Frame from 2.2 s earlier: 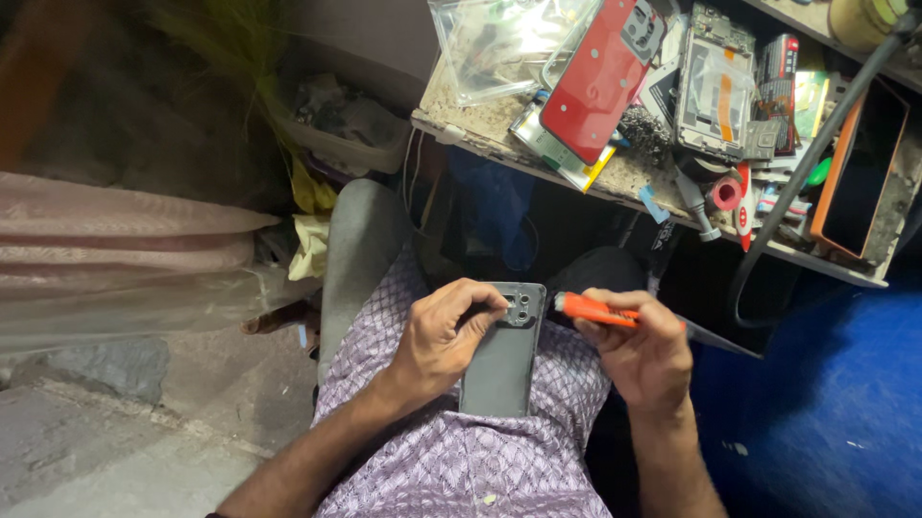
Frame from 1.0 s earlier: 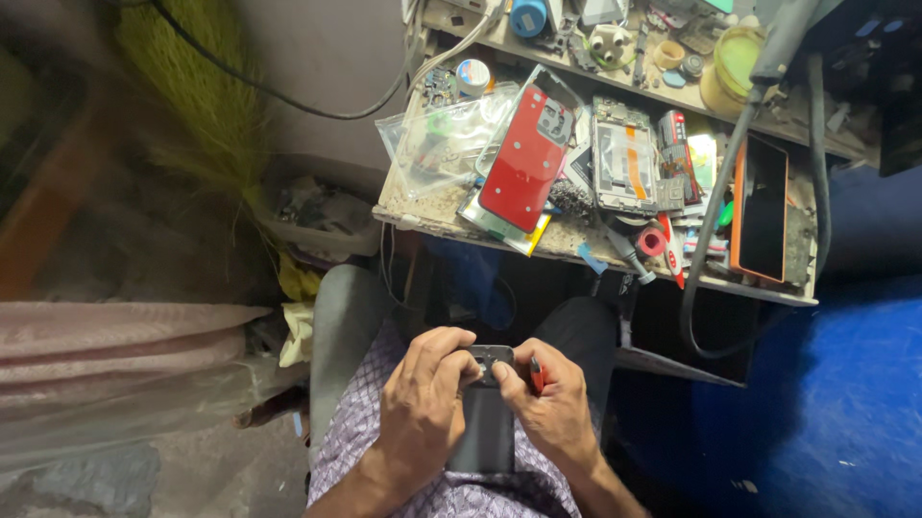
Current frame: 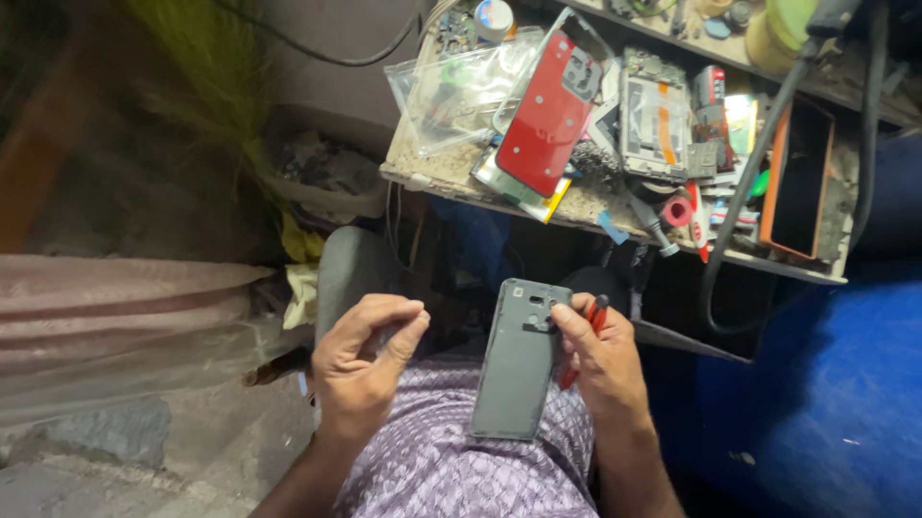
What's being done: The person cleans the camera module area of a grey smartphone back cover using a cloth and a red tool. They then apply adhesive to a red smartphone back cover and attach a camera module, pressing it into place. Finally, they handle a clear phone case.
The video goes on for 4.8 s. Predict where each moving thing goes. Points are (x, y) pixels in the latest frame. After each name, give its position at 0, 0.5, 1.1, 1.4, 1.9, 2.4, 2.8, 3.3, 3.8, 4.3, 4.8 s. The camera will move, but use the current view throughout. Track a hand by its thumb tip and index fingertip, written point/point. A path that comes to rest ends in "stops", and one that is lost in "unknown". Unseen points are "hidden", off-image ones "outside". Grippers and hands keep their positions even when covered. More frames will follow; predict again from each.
grey phone back cover: (519, 361) (690, 166) (650, 124) stops
red utility knife: (586, 338) (794, 115) (748, 94) (692, 120) stops
red phone back cover: (549, 114) (549, 114) (549, 114) (549, 114) (549, 114) (549, 114) (543, 116) (553, 179) (503, 306) (487, 335) (481, 333)
small grey camera module piece: hidden hidden hidden hidden hidden (567, 308) (573, 278) (581, 234) (518, 293) (532, 312) (544, 272)
left hand: (420, 326)/(412, 311) (421, 336)/(418, 318) (427, 333)/(428, 313) (431, 333)/(436, 313) (500, 326)/(503, 305) (500, 208)/(485, 175) (500, 147)/(497, 162) (489, 232)/(494, 239) (495, 272)/(500, 255) (490, 306)/(492, 282) (484, 307)/(485, 280)
right hand: (563, 309)/(564, 315) (738, 104)/(735, 100) (729, 113)/(766, 59) (708, 113)/(735, 71) (509, 322)/(502, 309) (579, 311)/(571, 309) (595, 310)/(584, 312) (595, 247)/(585, 238) (530, 298)/(523, 297) (549, 306)/(541, 301) (554, 275)/(548, 273)

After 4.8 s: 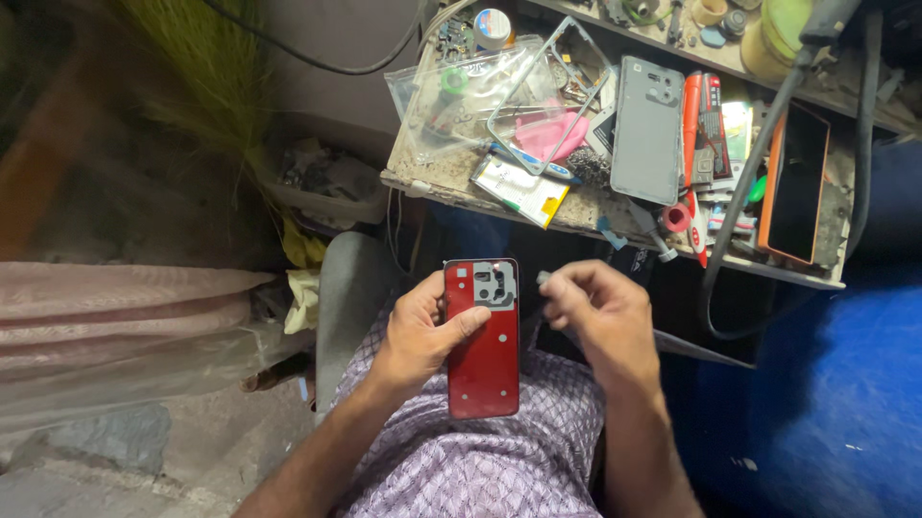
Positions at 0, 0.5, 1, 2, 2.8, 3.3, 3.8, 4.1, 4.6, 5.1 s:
red phone back cover: (481, 338) (455, 341) (447, 343) (448, 353) (449, 354) (444, 355) (445, 353) (449, 351) (455, 338) (466, 353)
adhesive tube: (713, 127) (713, 127) (713, 127) (713, 127) (707, 102) (708, 105) (719, 126) (735, 119) (717, 202) (552, 344)
small grey camera module piece: (543, 278) (545, 203) hidden hidden hidden hidden hidden hidden hidden hidden
left hand: (484, 313)/(485, 285) (456, 314)/(450, 270) (446, 313)/(432, 259) (445, 323)/(420, 258) (450, 322)/(431, 260) (445, 326)/(452, 295) (445, 324)/(457, 310) (452, 333)/(461, 314) (456, 321)/(466, 306) (476, 349)/(479, 332)
right hand: (553, 280)/(547, 278) (546, 197)/(556, 207) (662, 229)/(663, 229) (730, 196)/(738, 189) (690, 135)/(728, 125) (687, 138)/(737, 129) (709, 153)/(752, 146) (726, 147)/(768, 133) (748, 250)/(769, 226) (575, 354)/(562, 328)

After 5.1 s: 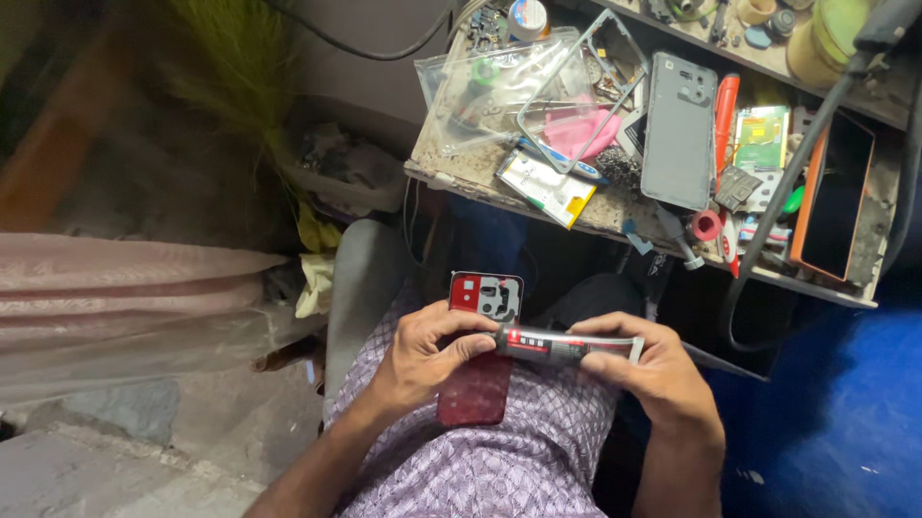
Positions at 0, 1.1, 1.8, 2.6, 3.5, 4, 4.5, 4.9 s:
red phone back cover: (480, 350) (469, 353) (467, 353) (467, 354) (467, 356) (467, 356) (463, 332) (463, 329)
adhesive tube: (568, 347) (581, 310) (569, 314) (561, 321) (556, 324) (631, 292) (574, 345) (603, 356)
left hand: (489, 346)/(492, 329) (482, 339)/(475, 328) (484, 342)/(475, 326) (485, 344)/(474, 328) (485, 345)/(473, 331) (470, 343)/(473, 331) (469, 327)/(467, 305) (446, 306)/(461, 295)
right hand: (588, 357)/(577, 330) (572, 315)/(578, 283) (550, 321)/(562, 287) (530, 326)/(552, 293) (525, 327)/(549, 295) (649, 302)/(634, 277) (601, 339)/(582, 335) (625, 347)/(595, 340)

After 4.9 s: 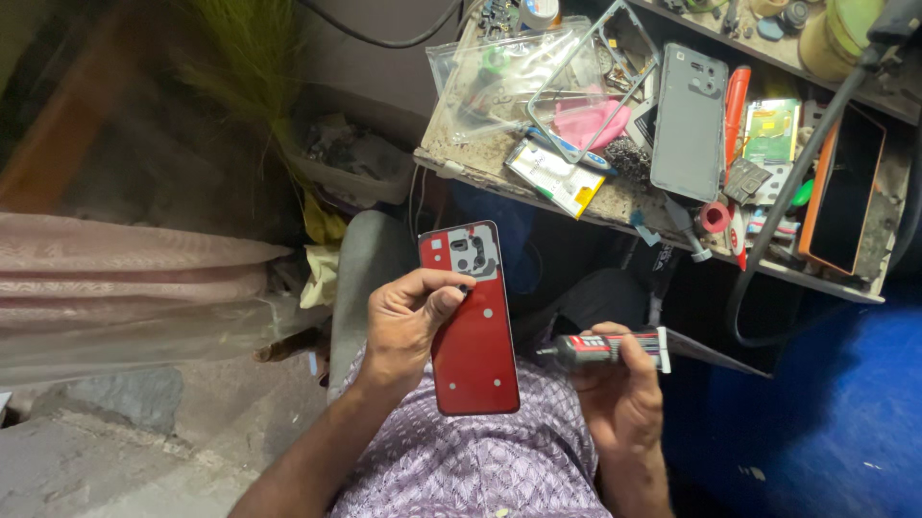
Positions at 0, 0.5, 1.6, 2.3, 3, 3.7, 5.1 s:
red phone back cover: (470, 318) (476, 319) (479, 323) (473, 319) (472, 320) (482, 336) (439, 337)
adhesive tube: (608, 348) (598, 331) (591, 326) (586, 318) (582, 319) (653, 319) (761, 115)
left hand: (453, 294)/(468, 284) (486, 318)/(480, 300) (498, 331)/(486, 308) (498, 337)/(482, 309) (494, 336)/(481, 308) (496, 324)/(492, 312) (447, 331)/(441, 308)
right hand: (630, 340)/(600, 333) (624, 326)/(596, 307) (612, 321)/(587, 302) (601, 308)/(575, 300) (598, 307)/(571, 299) (644, 298)/(625, 302) (749, 138)/(776, 106)

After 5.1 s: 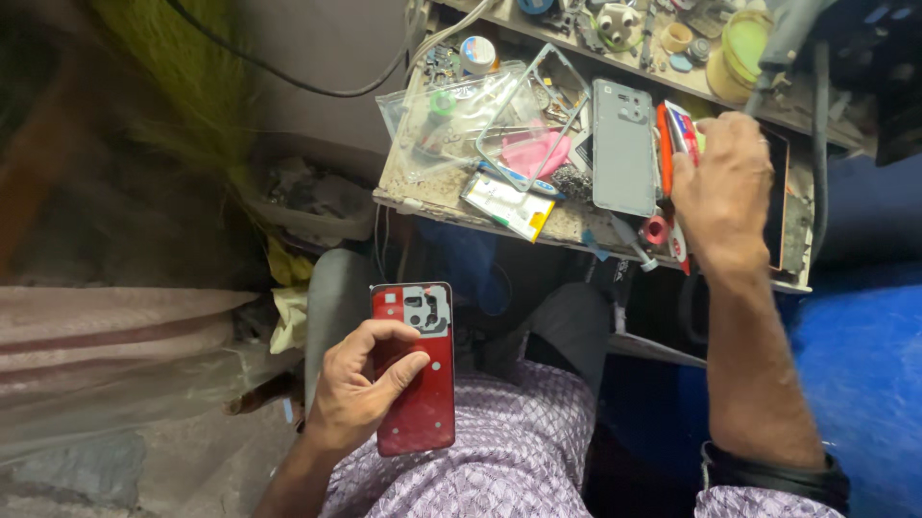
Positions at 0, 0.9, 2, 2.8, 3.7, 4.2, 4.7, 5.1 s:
red phone back cover: (413, 368) (444, 347) (453, 346) (452, 346) (452, 342) (451, 339) (454, 337) (456, 345)
small grey camera module piece: hidden (486, 268) (466, 289) stops
left hand: (421, 362)/(413, 340) (444, 329)/(404, 263) (458, 325)/(440, 278) (458, 325)/(441, 278) (450, 314)/(451, 283) (451, 287)/(448, 281) (450, 287)/(445, 280) (454, 298)/(446, 276)
right hand: (677, 156)/(695, 127) (497, 272)/(492, 267) (474, 293)/(478, 285) (477, 293)/(478, 285) (473, 290)/(474, 282) (471, 298)/(463, 289) (479, 287)/(495, 242) (467, 296)/(473, 251)

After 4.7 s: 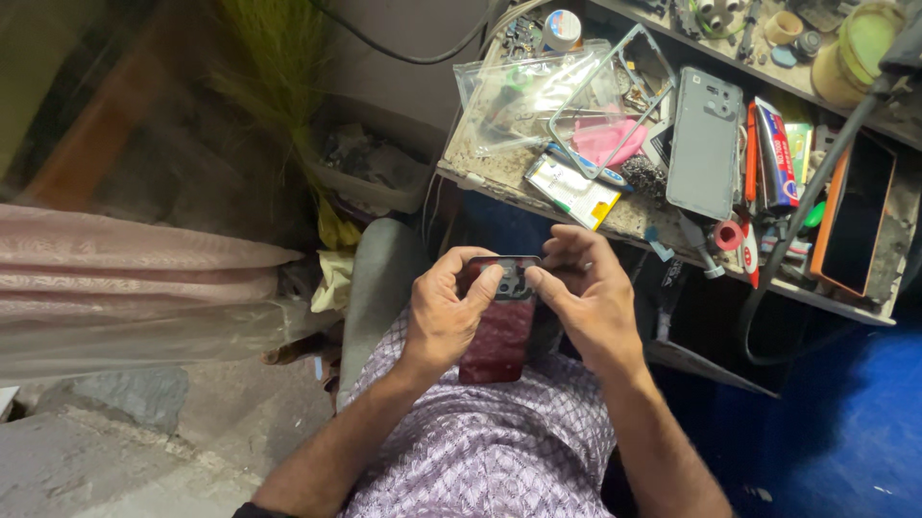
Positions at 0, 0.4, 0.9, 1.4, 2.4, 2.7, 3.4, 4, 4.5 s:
red phone back cover: (497, 319) (498, 328) (495, 330) (499, 338) (494, 339) (494, 342) stops
left hand: (499, 269)/(495, 261) (502, 280)/(497, 258) (500, 279)/(471, 239) (499, 293)/(484, 249) (503, 291)/(504, 290) stops
right hand: (529, 273)/(551, 229) (514, 280)/(526, 236) (512, 283)/(521, 241) (513, 285)/(519, 246) (525, 285)/(524, 279) (524, 287)/(521, 280) (526, 287)/(530, 260) (529, 285)/(536, 256) (528, 293)/(533, 256)

